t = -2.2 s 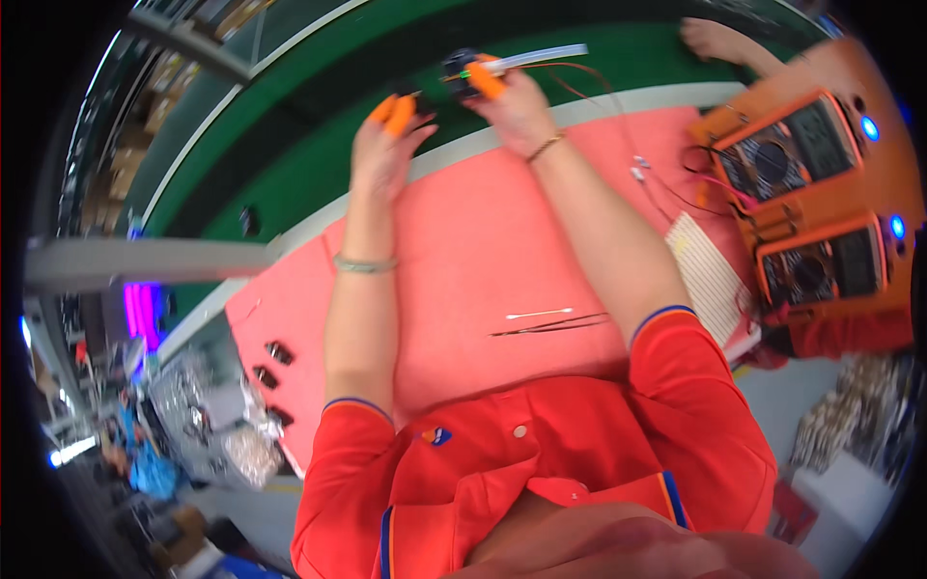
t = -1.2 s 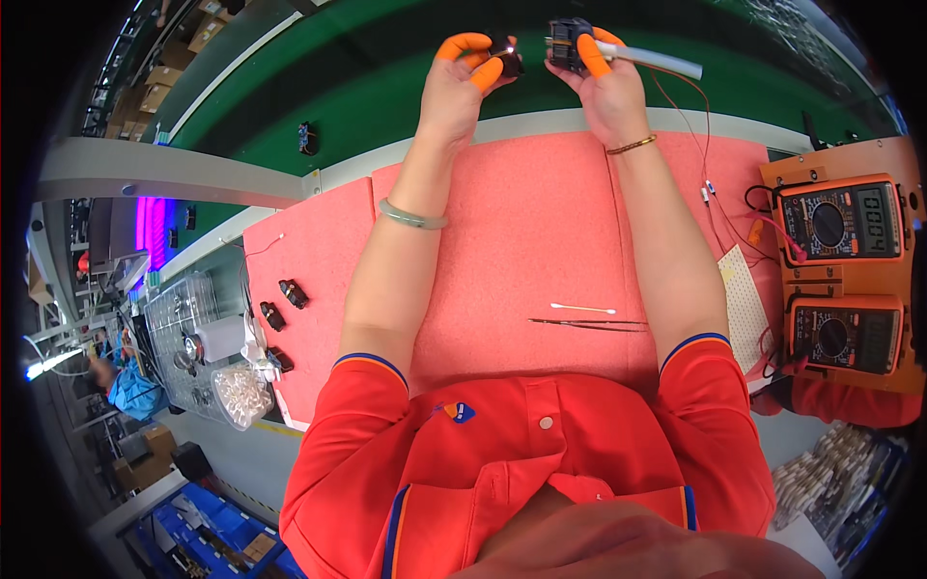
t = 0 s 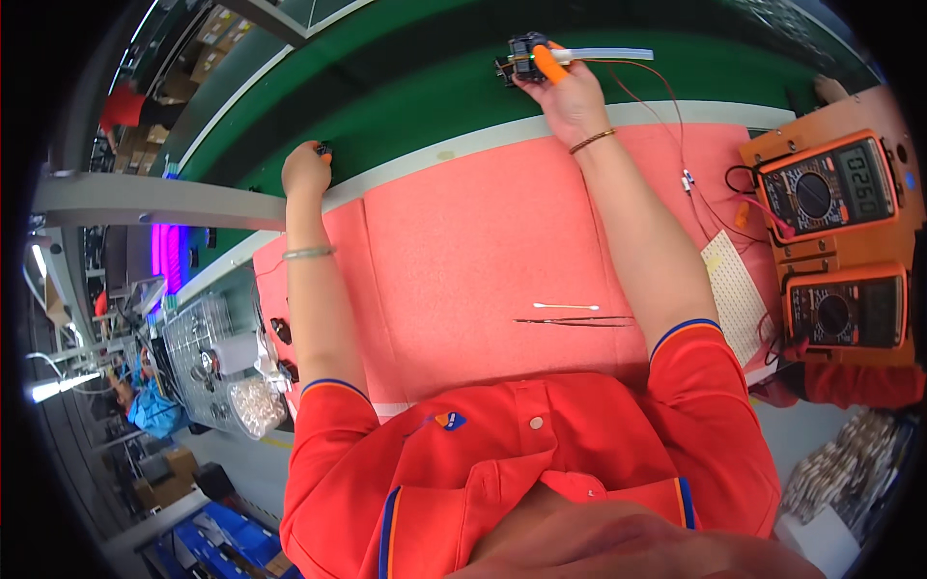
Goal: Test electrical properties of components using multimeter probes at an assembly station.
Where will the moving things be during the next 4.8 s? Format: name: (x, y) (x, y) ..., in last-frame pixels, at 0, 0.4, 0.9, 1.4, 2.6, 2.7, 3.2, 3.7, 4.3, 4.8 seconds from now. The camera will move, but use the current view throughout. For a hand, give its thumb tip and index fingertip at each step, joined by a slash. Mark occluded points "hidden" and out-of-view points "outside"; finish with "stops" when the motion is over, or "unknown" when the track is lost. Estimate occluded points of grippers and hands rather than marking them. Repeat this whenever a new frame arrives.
black test clamp with white tube and wires: (530, 56) (527, 61) (504, 75) (497, 80) (546, 54) (546, 54) (555, 54) (524, 61) (517, 72) (499, 78)
small black electronic module: (521, 56) (538, 53) (523, 67) (475, 81) (474, 75) (474, 74) (666, 61) stops
small black electronic module: (322, 149) (492, 84) (482, 90) (474, 98) (528, 59) (528, 58) (539, 60) (523, 57) (510, 66) (487, 76)
small black electronic module: hidden hidden hidden (291, 173) (291, 173) (291, 173) (291, 173) (371, 103) (520, 84) (476, 97)
left hand: (326, 158)/(313, 143) (470, 86)/(476, 72) (459, 95)/(465, 80) (473, 88)/(474, 76) (476, 73)/(476, 53) (470, 75)/(471, 57) (473, 72)/(462, 57) (366, 114)/(358, 99) (485, 90)/(492, 71) (479, 92)/(475, 78)
right hand: (544, 51)/(540, 41) (526, 61)/(524, 50) (498, 69)/(502, 71) (501, 80)/(500, 71) (559, 55)/(551, 46) (557, 45)/(555, 40) (571, 52)/(563, 42) (527, 59)/(526, 47) (519, 67)/(519, 65) (507, 75)/(506, 69)

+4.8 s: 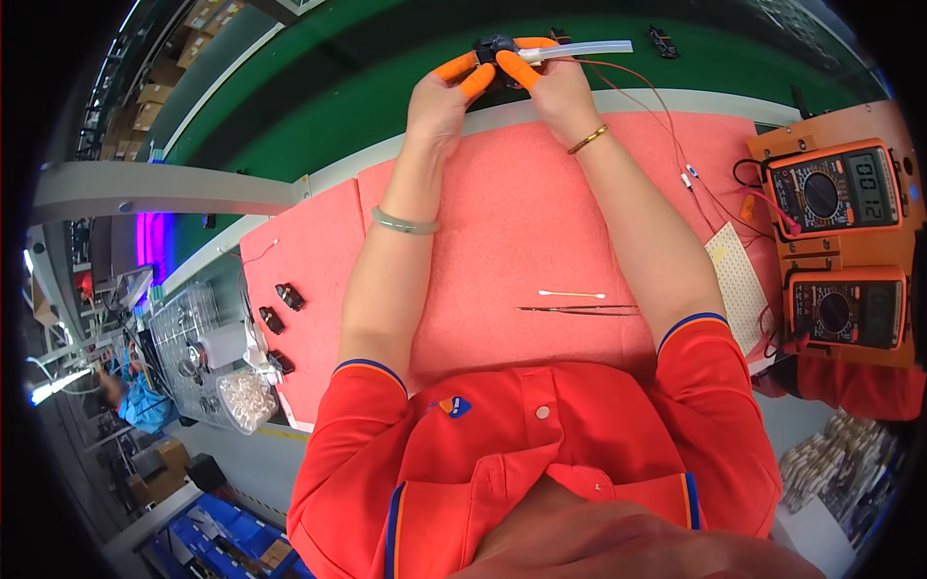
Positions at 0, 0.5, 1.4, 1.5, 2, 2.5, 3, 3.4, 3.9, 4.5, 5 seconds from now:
black test clamp with white tube and wires: (501, 56) (558, 33) (573, 29) (572, 33) (562, 35) (500, 50) (539, 49) (555, 46) (559, 44) (527, 45) (510, 48)
small black electronic module: (488, 54) (530, 78) (508, 50) (502, 47) (478, 46) hidden hidden hidden hidden hidden hidden
small black electronic module: (485, 72) (545, 33) (564, 27) (560, 31) (549, 35) (506, 44) (461, 51) (461, 46) (461, 77) (479, 69) hidden
small black electronic module: hidden hidden (278, 154) (278, 154) (278, 154) (278, 154) (278, 154) (278, 154) (278, 154) (401, 53) (443, 54)
left hand: (479, 70)/(474, 56) (478, 74)/(465, 57) (512, 77)/(500, 30) (504, 70)/(490, 26) (474, 52)/(469, 30) (477, 60)/(475, 44) (444, 49)/(446, 35) (443, 42)/(468, 29) (456, 67)/(437, 62) (438, 56)/(423, 29) (492, 65)/(474, 35)
right hand: (510, 53)/(508, 47) (572, 33)/(563, 25) (590, 27)/(584, 23) (591, 30)/(584, 25) (580, 28)/(571, 23) (508, 54)/(508, 46) (546, 35)/(539, 35) (567, 38)/(556, 36) (569, 39)/(557, 38) (543, 42)/(530, 33) (519, 48)/(517, 32)

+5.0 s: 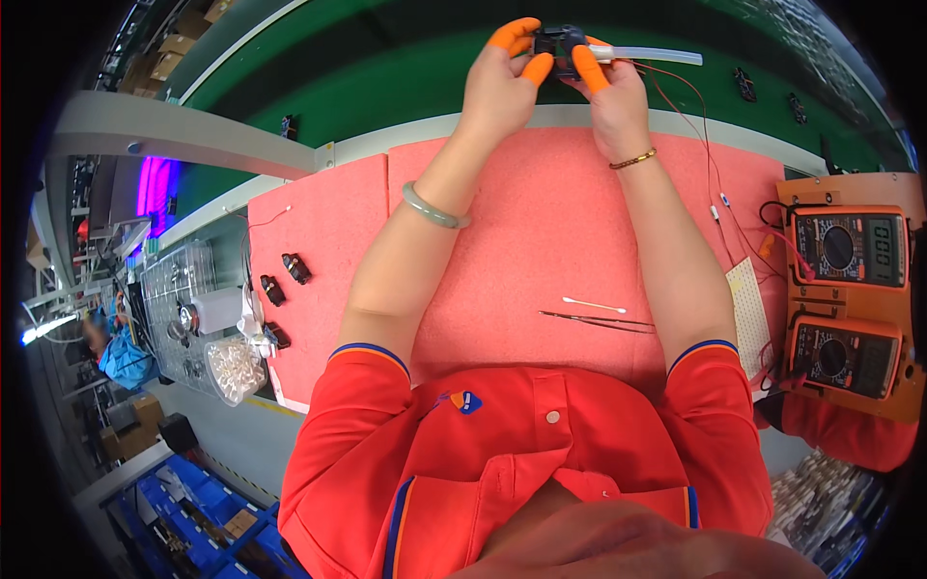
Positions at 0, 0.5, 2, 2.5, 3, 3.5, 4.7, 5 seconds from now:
black test clamp with white tube and wires: (571, 51) (674, 81) (681, 42) (561, 50) (585, 39) (578, 43) (566, 54) (581, 46)
small black electronic module: (546, 43) (518, 40) (522, 50) (511, 53) (678, 51) (680, 61) (663, 69) (652, 48)
small black electronic module: (288, 127) (288, 127) (288, 127) (288, 127) (442, 29) (569, 52) (614, 85) (566, 64)
left hand: (550, 63)/(536, 29) (510, 49)/(494, 20) (522, 53)/(513, 24) (546, 52)/(540, 23) (436, 42)/(426, 18) (518, 57)/(512, 36) (541, 72)/(554, 60) (522, 61)/(524, 49)
right hand: (580, 53)/(579, 36) (686, 68)/(696, 76) (680, 43)/(686, 38) (557, 59)/(564, 47) (584, 53)/(597, 42) (575, 50)/(581, 43) (568, 54)/(569, 51) (587, 46)/(579, 43)

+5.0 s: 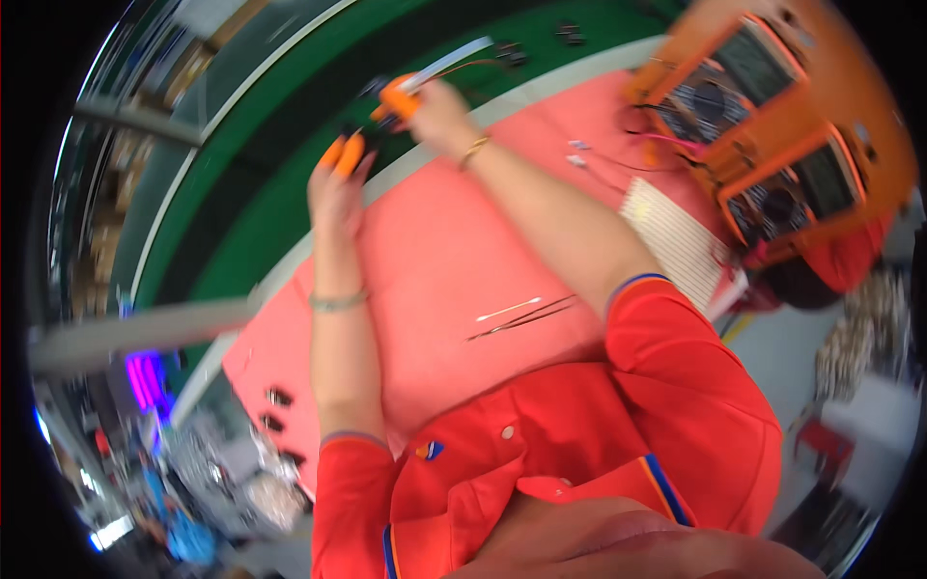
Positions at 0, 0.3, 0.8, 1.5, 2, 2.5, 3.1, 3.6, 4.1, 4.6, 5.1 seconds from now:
black test clamp with white tube and wires: (385, 101) (375, 121) (394, 90) (424, 79) (378, 116) (356, 132) (358, 132) (407, 94) (400, 96) (422, 94) (390, 104)
small black electronic module: (375, 96) (357, 128) (342, 130) (331, 122) (340, 144) hidden hidden hidden hidden hidden hidden
small black electronic module: (355, 142) (354, 146) (369, 104) (406, 88) (363, 116) (351, 126) (355, 128) (331, 149) (318, 153) (345, 154) (494, 52)
left hand: (349, 146)/(350, 132) (356, 140)/(351, 131) (344, 136)/(348, 125) (302, 143)/(316, 119) (344, 143)/(331, 125) (347, 146)/(341, 127) (343, 144)/(339, 128) (316, 139)/(326, 116) (309, 148)/(318, 133) (325, 145)/(316, 143) (334, 147)/(330, 142)
right hand: (388, 100)/(384, 99) (379, 113)/(373, 111) (406, 81)/(395, 71) (428, 73)/(426, 63) (380, 117)/(378, 102) (361, 144)/(357, 125) (358, 142)/(356, 127) (421, 76)/(409, 81) (417, 80)/(406, 81) (424, 82)/(412, 86) (387, 93)/(389, 91)

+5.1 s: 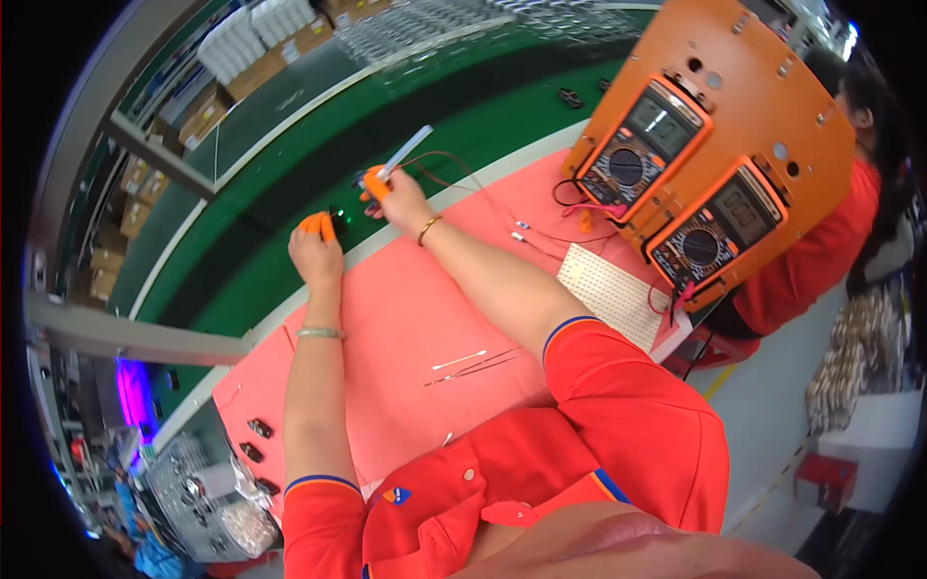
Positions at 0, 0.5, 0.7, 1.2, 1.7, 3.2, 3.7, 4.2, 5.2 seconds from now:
small black electronic module: hidden hidden hidden hidden hidden (340, 207) (343, 202) (344, 195) (354, 188)
left hand: (326, 221)/(323, 217) (318, 239)/(311, 232) (312, 267)/(303, 255) (224, 315)/(209, 311) (233, 295)/(214, 292) (348, 203)/(344, 191) (353, 205)/(352, 191) (344, 210)/(344, 196) (344, 208)/(340, 194)
right hand: (369, 179)/(371, 176) (354, 183)/(357, 183) (352, 183)/(355, 184) (356, 194)/(356, 192) (373, 189)/(370, 194) (381, 185)/(372, 185) (379, 184)/(370, 185) (369, 193)/(365, 190) (363, 203)/(361, 196)

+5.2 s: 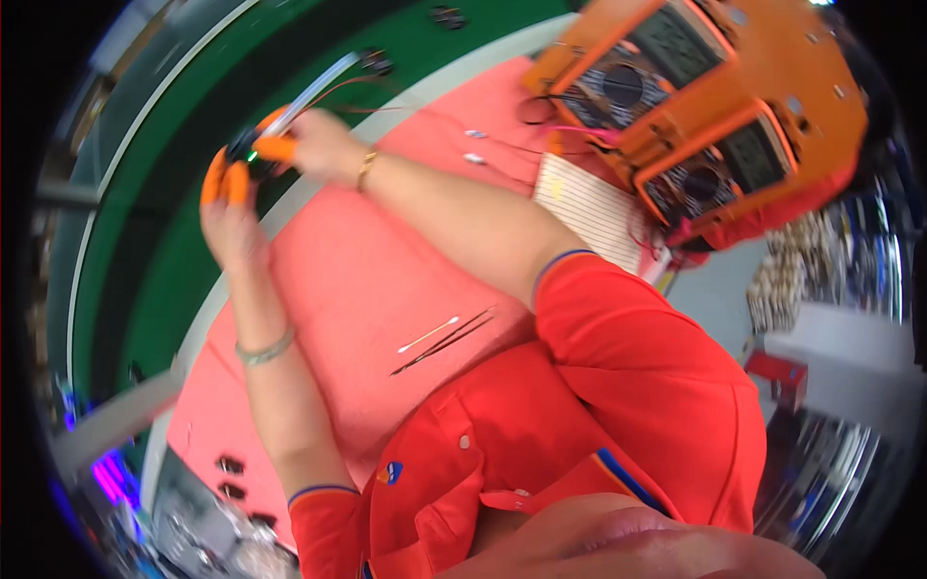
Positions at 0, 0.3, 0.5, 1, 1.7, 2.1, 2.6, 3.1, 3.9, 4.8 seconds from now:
black test clamp with white tube and wires: (261, 148) (295, 97) (297, 103) (281, 135) (276, 167) (288, 166) (246, 172) (187, 184) (278, 350) (197, 319)
small black electronic module: (243, 149) (214, 183) (222, 181) (215, 202) (454, 59) (454, 59) (454, 59) (454, 59) hidden hidden
white sheet of small stickers: (591, 210) (591, 210) (591, 210) (591, 210) (619, 228) (658, 254) (655, 327) (526, 262) (583, 222) (583, 222)
left hand: (239, 167)/(232, 148) (234, 162)/(234, 134) (239, 162)/(245, 130) (236, 173)/(221, 168) (264, 155)/(257, 140) (281, 153)/(272, 138) (236, 183)/(231, 161) (149, 189)/(145, 148) (278, 356)/(211, 274) (121, 300)/(119, 173)
right hand: (262, 154)/(259, 144) (302, 93)/(291, 96) (307, 102)/(296, 101) (282, 126)/(278, 127) (199, 186)/(211, 178) (95, 145)/(109, 142) unknown

